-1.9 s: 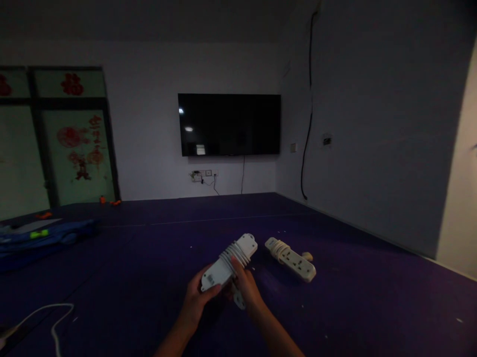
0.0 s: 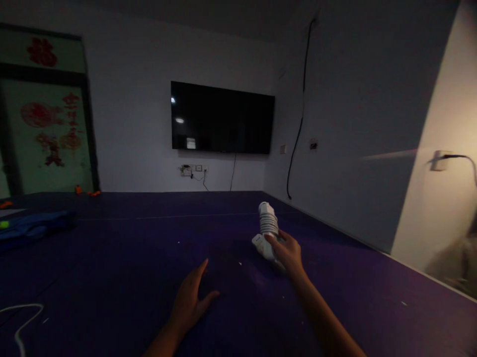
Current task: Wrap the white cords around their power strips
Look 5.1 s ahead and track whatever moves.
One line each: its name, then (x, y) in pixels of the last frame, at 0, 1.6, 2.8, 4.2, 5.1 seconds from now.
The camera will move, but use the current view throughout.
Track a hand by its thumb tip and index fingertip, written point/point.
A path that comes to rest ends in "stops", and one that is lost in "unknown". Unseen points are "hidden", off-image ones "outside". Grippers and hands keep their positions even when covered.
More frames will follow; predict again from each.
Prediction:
white power strip with white cord: (270, 230) (301, 251) stops
left hand: (214, 292)/(206, 262) (213, 287)/(210, 265) (209, 291)/(217, 289) stops
right hand: (268, 236)/(274, 230) (311, 236)/(314, 239) (200, 291)/(198, 287) (200, 292)/(199, 292) (200, 291)/(200, 293)

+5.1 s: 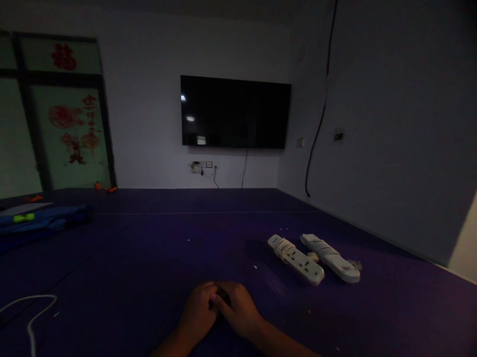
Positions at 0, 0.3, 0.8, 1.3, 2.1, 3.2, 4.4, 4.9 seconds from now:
left hand: (218, 301)/(229, 299) (217, 300)/(228, 294) (226, 321)/(239, 309) (226, 321)/(238, 311) stops
right hand: (211, 298)/(210, 298) (210, 298)/(209, 289) (225, 306)/(210, 278) (224, 308)/(205, 291) stops

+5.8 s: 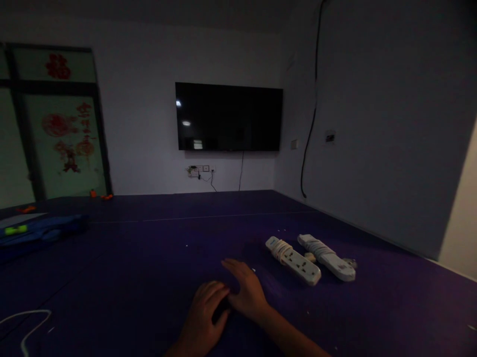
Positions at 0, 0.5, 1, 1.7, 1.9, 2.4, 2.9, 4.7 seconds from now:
white power strip with cream cord: (293, 261) (292, 260) (293, 260) (277, 245) (261, 242) (233, 278) (233, 279) (211, 269)
left hand: (223, 311)/(231, 293) (222, 301)/(225, 286) (224, 303)/(227, 292) (225, 303)/(228, 294) (217, 289)/(218, 279) (203, 281)/(218, 284) (212, 283)/(228, 295) (206, 283)/(209, 276)
right hand: (230, 289)/(223, 264) (277, 258)/(283, 240) (280, 257)/(282, 241) (266, 250)/(277, 234) (254, 249)/(273, 232) (248, 258)/(227, 266) (248, 259)/(226, 266) (235, 263)/(228, 270)

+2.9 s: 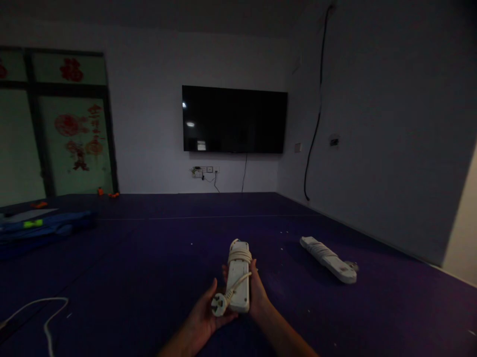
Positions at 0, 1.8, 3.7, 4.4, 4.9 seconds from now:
white power strip with cream cord: (238, 276) (218, 266) (224, 280) (224, 280) (218, 289)
left hand: (218, 279)/(233, 292) (213, 279)/(214, 273) unknown
right hand: (252, 259)/(230, 265) (239, 262)/(232, 268) (225, 289)/(223, 264) (228, 278)/(234, 276) (222, 289)/(231, 276)

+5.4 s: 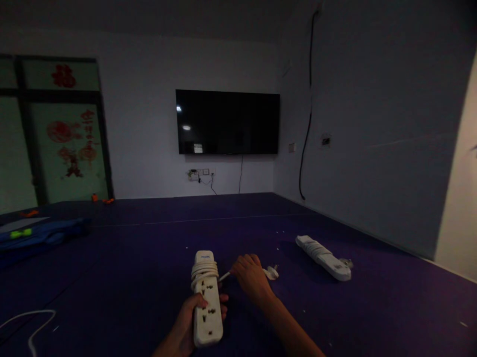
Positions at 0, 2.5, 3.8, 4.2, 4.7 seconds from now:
white power strip with cream cord: (206, 297) (209, 300) (201, 293) (201, 288) (204, 284)
left hand: (207, 304)/(219, 291) (216, 300)/(210, 279) (200, 283)/(211, 283) (197, 283)/(207, 283) (198, 280)/(197, 265)
right hand: (233, 270)/(232, 273) (216, 284)/(225, 290) (224, 287)/(219, 289) (221, 279)/(220, 281) (226, 274)/(224, 276)

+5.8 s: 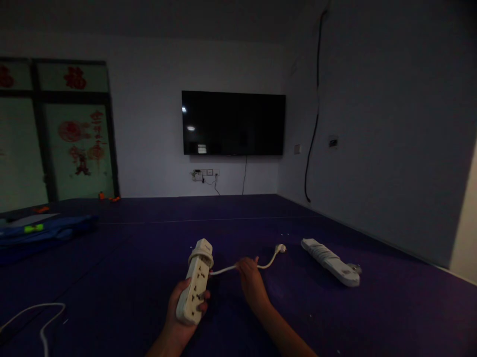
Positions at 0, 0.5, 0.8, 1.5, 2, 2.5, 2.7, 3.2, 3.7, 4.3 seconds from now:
white power strip with cream cord: (196, 283) (205, 289) (206, 291) (205, 294) (202, 292) (209, 298) (210, 299) (212, 304) (197, 295) (204, 291)
left hand: (195, 281)/(201, 269) (203, 284)/(213, 284) (203, 284)/(214, 285) (213, 288)/(212, 284) (205, 281)/(212, 280) (209, 287)/(221, 287) (211, 287)/(220, 283) (218, 299)/(208, 277) (200, 278)/(205, 275) (200, 277)/(211, 275)
right hand: (241, 267)/(232, 269) (229, 279)/(224, 276) (226, 282)/(222, 288) (225, 283)/(222, 285) (228, 283)/(224, 290) (225, 295)/(215, 291) (227, 295)/(216, 289) (229, 295)/(226, 295) (227, 282)/(226, 286) (238, 270)/(234, 272)

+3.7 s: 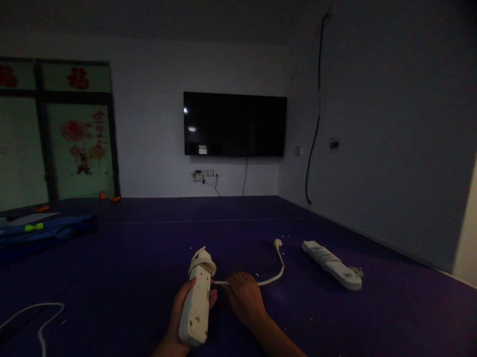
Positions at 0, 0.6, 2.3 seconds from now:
white power strip with cream cord: (198, 297) (204, 292) (213, 325)
left hand: (200, 279)/(206, 276) (200, 278)/(212, 277) (219, 316)/(227, 297)
right hand: (227, 284)/(227, 288) (239, 272)/(235, 274) unknown

